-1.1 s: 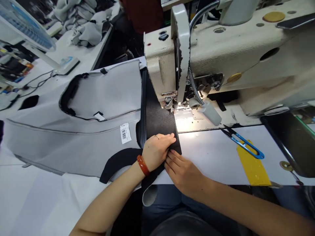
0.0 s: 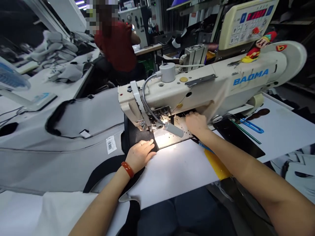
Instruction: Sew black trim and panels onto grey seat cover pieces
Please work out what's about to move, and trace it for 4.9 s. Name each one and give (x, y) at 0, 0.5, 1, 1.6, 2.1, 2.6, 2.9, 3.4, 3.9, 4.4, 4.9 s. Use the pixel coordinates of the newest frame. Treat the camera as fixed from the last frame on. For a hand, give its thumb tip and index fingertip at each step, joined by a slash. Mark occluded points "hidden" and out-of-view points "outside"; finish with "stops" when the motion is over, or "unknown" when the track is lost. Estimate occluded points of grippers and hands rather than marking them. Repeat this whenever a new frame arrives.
grey seat cover with black panels: (85, 146) (80, 150) (80, 150) (86, 148) (88, 146) (87, 146) (87, 144) (89, 137) (87, 136) (85, 138) (79, 143)
narrow black strap: hidden (159, 184) (156, 152) (148, 137) hidden hidden hidden hidden hidden hidden hidden
left hand: (153, 149)/(154, 146) (159, 174)/(165, 176) (152, 152)/(153, 156) (141, 142)/(146, 142) (151, 140)/(152, 142) (150, 143)/(153, 140) (150, 144)/(153, 138) (150, 140)/(152, 140) (147, 136)/(148, 137) (121, 166)/(125, 150) (33, 170)/(51, 167)
right hand: (192, 119)/(191, 120) (162, 146)/(158, 150) (154, 150)/(158, 151) (157, 151)/(150, 148) (161, 153)/(154, 151) (155, 145)/(158, 149) (156, 150)/(158, 155) (156, 147)/(152, 146) (155, 145)/(152, 143) (156, 146)/(152, 143) (136, 153)/(129, 147)

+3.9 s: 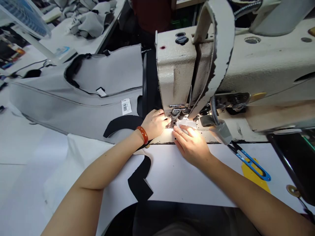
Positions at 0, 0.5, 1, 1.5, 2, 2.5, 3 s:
grey seat cover with black panels: (100, 106) (98, 107) (92, 110) outside outside outside (68, 204)
left hand: (167, 123)/(167, 124) (133, 149)/(140, 133) (46, 129)/(65, 129) outside (130, 181)/(149, 156) (139, 154)/(152, 149) (145, 128)/(141, 124)
right hand: (176, 138)/(173, 134) (177, 139)/(173, 134) (152, 140)/(145, 131) (151, 211)/(137, 202) (174, 205)/(162, 193) (171, 188)/(171, 195) (161, 176)/(152, 166)

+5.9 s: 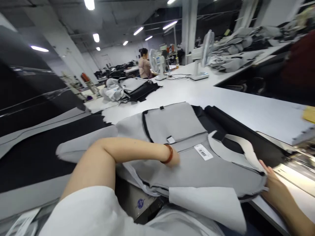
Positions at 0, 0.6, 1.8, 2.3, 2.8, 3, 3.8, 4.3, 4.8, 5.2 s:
grey seat cover with black panels: (175, 146) (182, 145) (193, 131) (198, 130) (199, 130) (197, 131) (197, 136) (202, 136) stops
left hand: (173, 164)/(173, 161) (242, 143)/(248, 147) (261, 133)/(262, 137) (263, 141)/(262, 144) (261, 142)/(263, 146) (265, 142)/(267, 146) (277, 150)/(275, 152) (279, 152)/(279, 155) (274, 150)/(276, 154) (273, 151)/(274, 155)
right hand: (256, 176)/(251, 158) (251, 170)/(242, 163) (236, 151)/(233, 147) (236, 146)/(232, 139) (238, 146)/(232, 139) (242, 148)/(237, 142) (260, 161)/(247, 153) (260, 163)/(246, 152) (270, 165)/(258, 167) (275, 167)/(263, 169)

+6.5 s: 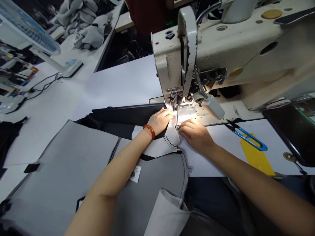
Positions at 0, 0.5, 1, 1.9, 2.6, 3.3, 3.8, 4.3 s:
grey seat cover with black panels: (103, 184) (103, 180) (107, 177) (116, 162) (114, 159) (115, 146) (114, 122) (113, 128)
left hand: (171, 117)/(174, 118) (170, 118)/(173, 118) (170, 121)/(174, 120) (168, 116)/(175, 117) (173, 123)/(177, 121) (174, 119)/(177, 120) (172, 112)/(174, 114) (176, 122)/(176, 116)
right hand: (180, 130)/(178, 132) (177, 127)/(173, 126) (178, 130)/(170, 132) (184, 123)/(180, 129) (186, 128)/(182, 131) (182, 122)/(182, 128) unknown

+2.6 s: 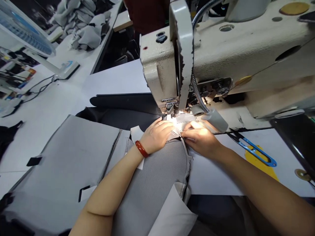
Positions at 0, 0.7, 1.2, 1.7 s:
grey seat cover with black panels: (103, 176) (105, 161) (105, 133) (104, 138)
left hand: (171, 133)/(175, 129) (171, 129)/(175, 129) (170, 120)/(172, 122) (174, 131)/(174, 123)
right hand: (185, 138)/(181, 141) (181, 131)/(181, 137) unknown

